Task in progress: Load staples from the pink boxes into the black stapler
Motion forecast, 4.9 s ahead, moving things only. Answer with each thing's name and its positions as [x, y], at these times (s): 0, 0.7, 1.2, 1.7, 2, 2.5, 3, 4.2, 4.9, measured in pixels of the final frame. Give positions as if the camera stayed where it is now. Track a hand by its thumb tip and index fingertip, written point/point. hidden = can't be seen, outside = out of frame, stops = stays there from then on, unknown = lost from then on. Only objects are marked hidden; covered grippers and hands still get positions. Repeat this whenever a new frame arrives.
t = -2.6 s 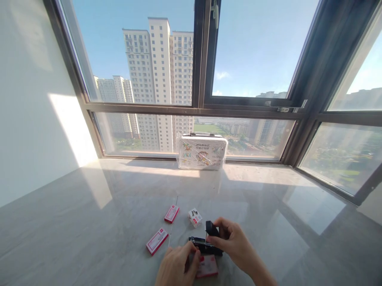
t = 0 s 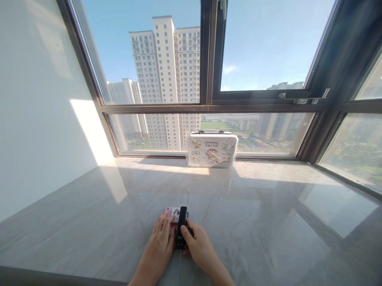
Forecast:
left hand: [175, 230]/[178, 217] [166, 253]/[170, 233] unknown
right hand: [183, 226]/[179, 221] [190, 219]/[190, 216] [188, 224]/[185, 226] [220, 233]/[215, 224] [231, 242]/[230, 222] [229, 243]/[229, 223] [229, 243]/[229, 223] stops

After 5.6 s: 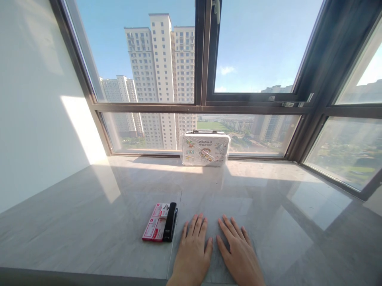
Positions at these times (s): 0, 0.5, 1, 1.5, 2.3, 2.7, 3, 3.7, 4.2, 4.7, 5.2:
black stapler: [170, 222] [170, 222] [170, 222] [190, 220] [215, 213] [214, 212] [214, 212] [214, 212] [214, 212] [214, 212] [213, 220]
pink staple box: [159, 230] [159, 230] [159, 230] [159, 230] [159, 230] [162, 230] [199, 244] [205, 239] [215, 239] [215, 243] [212, 241]
right hand: [221, 237]/[220, 221] [222, 237]/[220, 221] [216, 228]/[214, 220] [187, 217]/[187, 205] [244, 205]/[235, 203] [236, 232]/[232, 226] [209, 234]/[210, 247] [212, 237]/[206, 239] [227, 236]/[223, 232] [217, 247]/[216, 232] [206, 219]/[203, 217]

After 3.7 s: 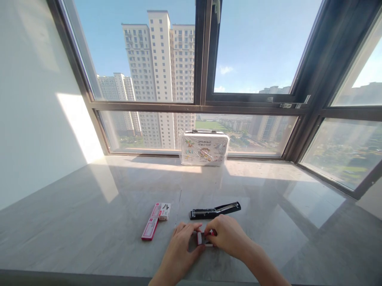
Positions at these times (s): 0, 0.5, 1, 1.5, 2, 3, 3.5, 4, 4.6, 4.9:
black stapler: [213, 212] [213, 212] [213, 212] [212, 219] [212, 219] [213, 222] [230, 229] [215, 234] stops
pink staple box: [205, 238] [214, 238] [215, 242] [211, 240] [211, 240] [211, 240] [199, 236] [205, 243] [205, 244] hidden
pink staple box: [149, 230] [149, 230] [149, 230] [149, 230] [149, 230] [149, 230] [149, 230] [149, 230] [173, 246] [206, 241]
left hand: [200, 247]/[203, 226] [203, 248]/[202, 226] [195, 224]/[197, 222] [201, 228]/[200, 224] [200, 228]/[199, 223] [192, 229]/[198, 218] [195, 250]/[204, 226] [203, 257]/[207, 229] [171, 258]/[176, 242] [209, 261]/[208, 228]
right hand: [212, 237]/[206, 238] [226, 236]/[222, 231] [216, 246]/[215, 232] [205, 218]/[203, 217] [206, 228]/[206, 222] [210, 220]/[215, 221] [230, 223]/[225, 229] [216, 229]/[213, 227] [215, 234]/[215, 227] [215, 234]/[214, 227]

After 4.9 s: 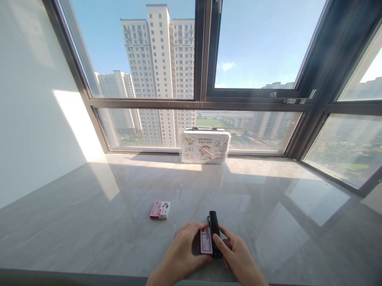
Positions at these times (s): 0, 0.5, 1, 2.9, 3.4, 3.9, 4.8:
black stapler: [215, 234] [214, 234] [214, 234] [280, 225] stops
pink staple box: [206, 241] [205, 241] [205, 241] [269, 235] [273, 236] stops
pink staple box: [156, 210] [156, 210] [187, 239] [273, 230] stops
small white box: [165, 210] [165, 210] [165, 210] [261, 212] stops
left hand: [209, 262]/[209, 227] [152, 218]/[154, 209] [187, 251]/[188, 231] [265, 213]/[258, 227] [216, 207]/[217, 222] [203, 239]/[203, 220] [203, 238]/[203, 219]
right hand: [215, 234]/[214, 225] [215, 233]/[215, 225] [215, 234]/[214, 225] [276, 245]/[272, 237] [299, 258]/[308, 266] [210, 234]/[208, 218] unknown

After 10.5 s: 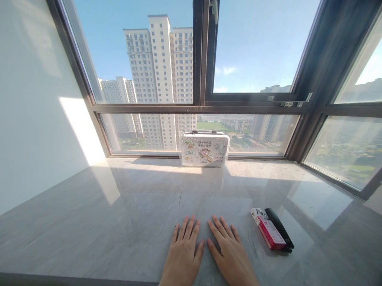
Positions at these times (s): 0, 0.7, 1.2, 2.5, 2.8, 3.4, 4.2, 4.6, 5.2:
black stapler: [279, 229] [279, 229] [279, 229] [230, 238] [231, 238] [232, 241] [198, 239] [216, 231] [218, 232]
pink staple box: hidden hidden hidden [181, 234] [181, 234] [181, 234] [181, 234] [181, 234] [212, 250]
pink staple box: [275, 234] [275, 234] [275, 234] [170, 218] [157, 229] [155, 240] stops
small white box: [258, 214] [258, 214] [258, 214] [258, 214] [258, 214] [193, 211] stops
left hand: [202, 242]/[202, 222] [202, 242]/[202, 222] [203, 241]/[202, 222] [174, 220]/[171, 219] [160, 232]/[156, 221] [189, 228]/[188, 212] [202, 269]/[207, 234] [194, 267]/[200, 241] [194, 267]/[194, 249]
right hand: [211, 240]/[208, 221] [213, 237]/[212, 218] [279, 218]/[273, 216] [231, 227]/[227, 231] [231, 227]/[227, 228] [230, 241]/[237, 231] [195, 227]/[196, 226] [247, 221]/[241, 221] [220, 242]/[225, 255]

